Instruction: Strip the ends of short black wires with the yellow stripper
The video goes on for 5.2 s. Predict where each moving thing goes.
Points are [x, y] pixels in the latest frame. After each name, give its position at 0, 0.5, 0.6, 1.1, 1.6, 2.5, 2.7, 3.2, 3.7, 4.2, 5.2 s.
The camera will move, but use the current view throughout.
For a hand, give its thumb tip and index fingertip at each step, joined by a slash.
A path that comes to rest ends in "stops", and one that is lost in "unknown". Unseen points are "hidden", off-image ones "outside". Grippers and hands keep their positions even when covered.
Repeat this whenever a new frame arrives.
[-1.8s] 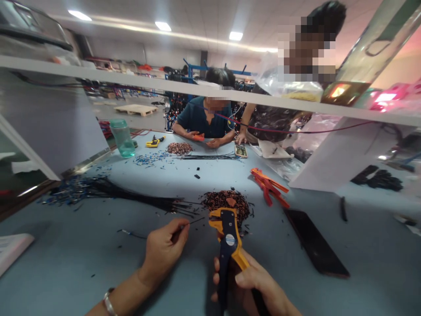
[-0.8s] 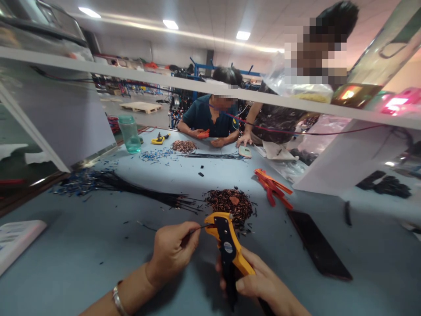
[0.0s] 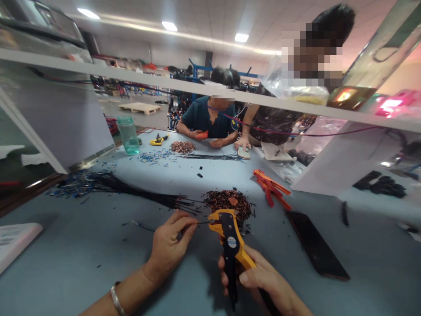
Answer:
yellow and black wire stripper: [232, 246] [231, 242] [231, 242] [232, 239] [233, 238] [233, 239] [233, 238] [233, 239] [232, 241] [230, 249] [231, 255]
short black wire: [175, 230] [174, 228] [174, 229] [174, 230] [175, 230] [178, 232] [178, 232] [178, 233] [181, 234] stops
left hand: [194, 223]/[199, 225] [191, 222]/[194, 223] [192, 222]/[194, 223] [195, 225]/[197, 227] [196, 226]/[201, 228] [197, 230]/[202, 232] [198, 231]/[202, 233] [198, 232]/[198, 239] [196, 230]/[200, 232] [198, 229]/[204, 233] [200, 231]/[206, 236]
right hand: [241, 283]/[224, 256] [240, 276]/[225, 253] [240, 275]/[225, 253] [239, 270]/[226, 244] [238, 268]/[227, 242] [237, 267]/[226, 250] [239, 269]/[226, 252] [237, 269]/[225, 250] [238, 271]/[225, 251] [240, 287]/[219, 266] [237, 298]/[217, 265]

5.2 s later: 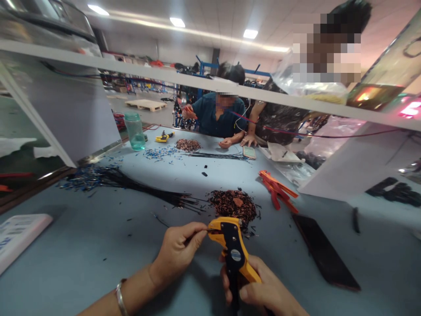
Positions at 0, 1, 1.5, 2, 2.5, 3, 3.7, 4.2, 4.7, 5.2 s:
yellow and black wire stripper: [236, 257] [237, 259] [237, 258] [235, 256] [238, 248] [266, 234] [223, 267] [232, 267] [232, 267] [226, 268]
short black wire: [185, 235] [187, 235] [187, 235] [186, 233] [187, 233] [182, 230] [182, 237] [184, 239] [190, 241] [177, 232]
left hand: [205, 230]/[210, 235] [204, 231]/[210, 236] [205, 230]/[211, 235] [203, 230]/[209, 234] [205, 229]/[211, 232] [198, 220]/[202, 222] [207, 235]/[212, 238] [217, 260]/[223, 263] [209, 245]/[215, 245] [195, 222]/[200, 221]
right hand: [241, 301]/[222, 266] [236, 294]/[221, 266] [234, 292]/[224, 269] [227, 283]/[221, 268] [227, 273]/[222, 261] [256, 246]/[250, 239] [220, 289]/[218, 250] [232, 257]/[227, 262] [248, 243]/[248, 254] [239, 304]/[226, 251]

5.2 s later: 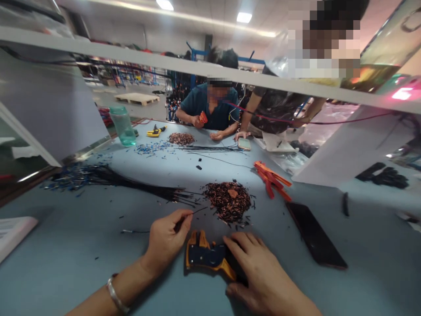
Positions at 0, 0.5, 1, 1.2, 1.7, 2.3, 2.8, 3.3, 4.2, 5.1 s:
yellow and black wire stripper: [218, 260] [239, 231] [228, 241] [226, 241] [221, 244] [224, 242] [226, 239] [223, 238] [227, 240] [215, 263]
short black wire: [170, 227] [170, 227] [168, 231] [171, 235] [178, 242] [182, 243] [183, 243] [183, 243] [166, 232] [170, 227]
left hand: [188, 216]/[193, 215] [190, 216]/[193, 218] [194, 223]/[197, 227] [199, 229]/[201, 234] [207, 238]/[210, 248] [211, 238]/[220, 244] [211, 240]/[224, 240] [210, 239]/[221, 242] [195, 216]/[197, 218] [194, 218]/[197, 217]
right hand: [233, 291]/[221, 242] [255, 253]/[229, 233] [239, 281]/[215, 245] [232, 271]/[215, 245] [225, 268]/[214, 235] [228, 263]/[218, 229] [230, 260]/[219, 235] [230, 260]/[218, 238] [234, 255]/[227, 228] [225, 235]/[218, 222]

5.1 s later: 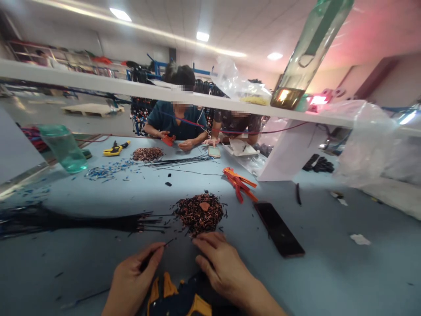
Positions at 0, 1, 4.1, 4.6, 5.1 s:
yellow and black wire stripper: [188, 300] [188, 300] hidden hidden [226, 239]
short black wire: [132, 272] [145, 283] hidden hidden [149, 239]
left hand: [162, 250]/[167, 247] [178, 288]/[183, 296] unknown
right hand: [198, 260]/[191, 247] [193, 284]/[189, 287] unknown

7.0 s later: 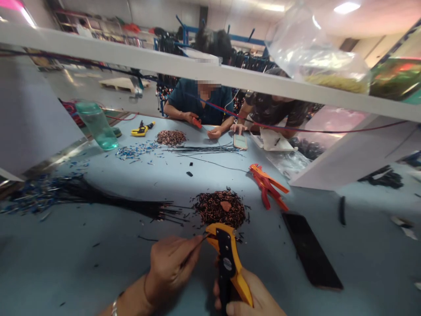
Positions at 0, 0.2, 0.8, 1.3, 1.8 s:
yellow and black wire stripper: [228, 266] [229, 267] [235, 271] stops
right hand: [229, 312]/[218, 284] [229, 313]/[218, 275] outside/[219, 274] outside/[219, 274] outside/[220, 277]

